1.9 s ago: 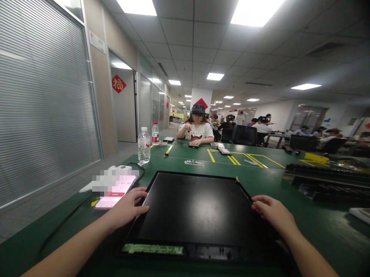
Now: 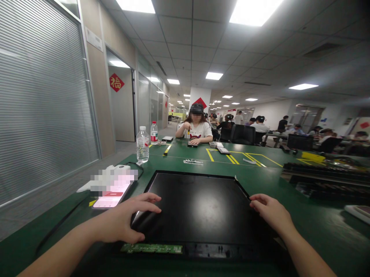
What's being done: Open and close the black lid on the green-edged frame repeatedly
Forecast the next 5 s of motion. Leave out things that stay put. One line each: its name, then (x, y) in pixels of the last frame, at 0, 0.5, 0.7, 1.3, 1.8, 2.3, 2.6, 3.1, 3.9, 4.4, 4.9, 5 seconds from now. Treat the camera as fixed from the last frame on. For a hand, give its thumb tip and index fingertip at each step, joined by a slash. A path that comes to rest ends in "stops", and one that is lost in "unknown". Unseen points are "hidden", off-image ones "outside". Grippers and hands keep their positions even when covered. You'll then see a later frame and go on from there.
black flat screen panel (lid): (195, 207) (195, 207) (195, 207) (195, 207) (195, 207) (195, 207) (195, 207) (195, 205) (195, 202) (195, 202) (195, 200) (195, 199)
left hand: (139, 237)/(158, 212) (146, 225)/(158, 206) (149, 205)/(154, 197) (140, 204)/(149, 198) (140, 205)/(149, 197) (139, 203)/(147, 195) (139, 204)/(147, 189) (139, 201)/(148, 183) (149, 195)/(147, 181) (151, 197)/(149, 184) (151, 194)/(151, 181) (150, 192)/(151, 180)

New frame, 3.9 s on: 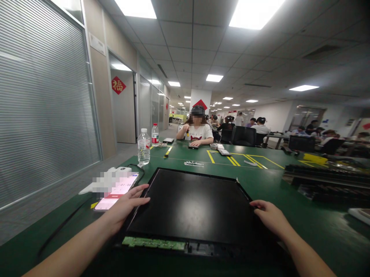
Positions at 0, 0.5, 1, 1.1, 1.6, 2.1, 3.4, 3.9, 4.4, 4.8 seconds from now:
black flat screen panel (lid): (196, 205) (196, 205) (196, 203) (196, 202) (195, 201) (200, 197) hidden hidden (283, 189) (285, 191)
left hand: (151, 197)/(149, 184) (153, 199)/(150, 186) (152, 197)/(152, 184) (152, 195)/(153, 182) (152, 192)/(155, 178) (151, 192)/(154, 173) (150, 197)/(153, 185) (153, 203)/(158, 189) (154, 206)/(159, 193) (155, 208)/(160, 196)
right hand: (257, 211)/(250, 205) (256, 210)/(249, 206) (256, 210)/(249, 205) (256, 210)/(249, 205) (256, 209)/(249, 203) (254, 199)/(253, 202) unknown

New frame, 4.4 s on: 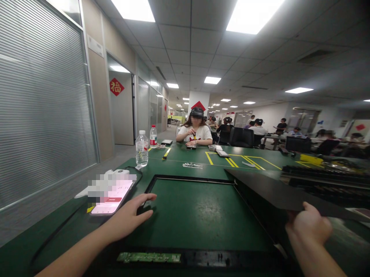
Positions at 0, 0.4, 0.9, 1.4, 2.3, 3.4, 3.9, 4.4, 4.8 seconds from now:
black flat screen panel (lid): (280, 190) (282, 193) (280, 194) (279, 194) hidden hidden (202, 193) (187, 196) (188, 198)
left hand: (152, 210)/(157, 197) (153, 212)/(159, 199) (153, 215)/(160, 203) (153, 217)/(159, 205) (152, 219)/(159, 208) (144, 189)/(149, 183) (137, 185)/(143, 178) (134, 184)/(137, 176) (138, 183)/(142, 175)
right hand: (300, 202)/(310, 206) (299, 204)/(309, 204) (290, 208)/(302, 207) (291, 210)/(300, 208) unknown

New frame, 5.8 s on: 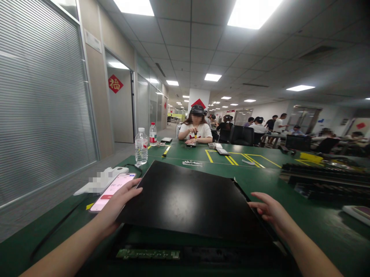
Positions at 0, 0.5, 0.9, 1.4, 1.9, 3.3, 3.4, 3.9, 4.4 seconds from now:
black flat screen panel (lid): (192, 199) (194, 201) (196, 201) stops
left hand: (145, 188)/(145, 179) (149, 190)/(150, 183) (152, 195)/(152, 184) (151, 196)/(150, 185) (152, 197)/(150, 187) (149, 201)/(149, 188) (149, 201)/(149, 189) (149, 200)/(149, 189) (150, 196)/(151, 188)
right hand: (254, 194)/(251, 194) (257, 194)/(255, 197) (259, 193)/(255, 198) (257, 194)/(254, 199) (253, 197)/(252, 201) (254, 203)/(252, 207) stops

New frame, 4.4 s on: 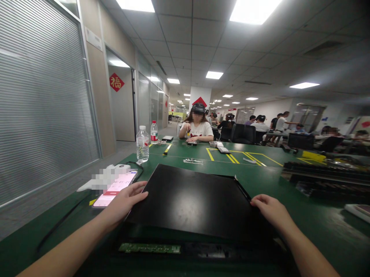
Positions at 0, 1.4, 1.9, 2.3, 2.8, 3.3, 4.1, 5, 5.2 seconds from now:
left hand: (151, 191)/(151, 183) (145, 204)/(146, 196) (147, 203)/(150, 191) (140, 220)/(152, 199) (132, 238)/(153, 206) (133, 236)/(156, 211) (131, 237)/(153, 208) (144, 205)/(150, 196) (142, 199)/(146, 194)

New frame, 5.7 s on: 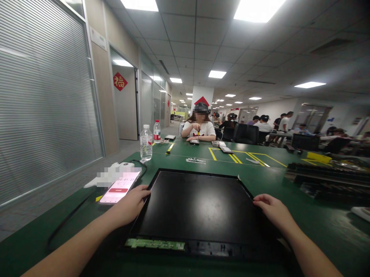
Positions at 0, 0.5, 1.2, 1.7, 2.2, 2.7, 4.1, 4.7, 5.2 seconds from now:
black flat screen panel (lid): (198, 203) (198, 203) (198, 203) (198, 203) (198, 203) (198, 199) (197, 199) (197, 197) (199, 196)
left hand: (144, 198)/(154, 195) (143, 198)/(152, 195) (143, 200)/(152, 194) (145, 197)/(153, 188) (141, 196)/(153, 187) (147, 193)/(152, 181) (154, 190)/(154, 178) (152, 184)/(154, 172) (152, 185)/(155, 167)
right hand: (257, 201)/(255, 201) (257, 201)/(255, 201) (263, 208)/(254, 201) (263, 201)/(260, 199) (260, 204)/(257, 201) (260, 204)/(256, 202) (260, 205)/(256, 203) (259, 205)/(254, 198) (258, 197)/(255, 196)

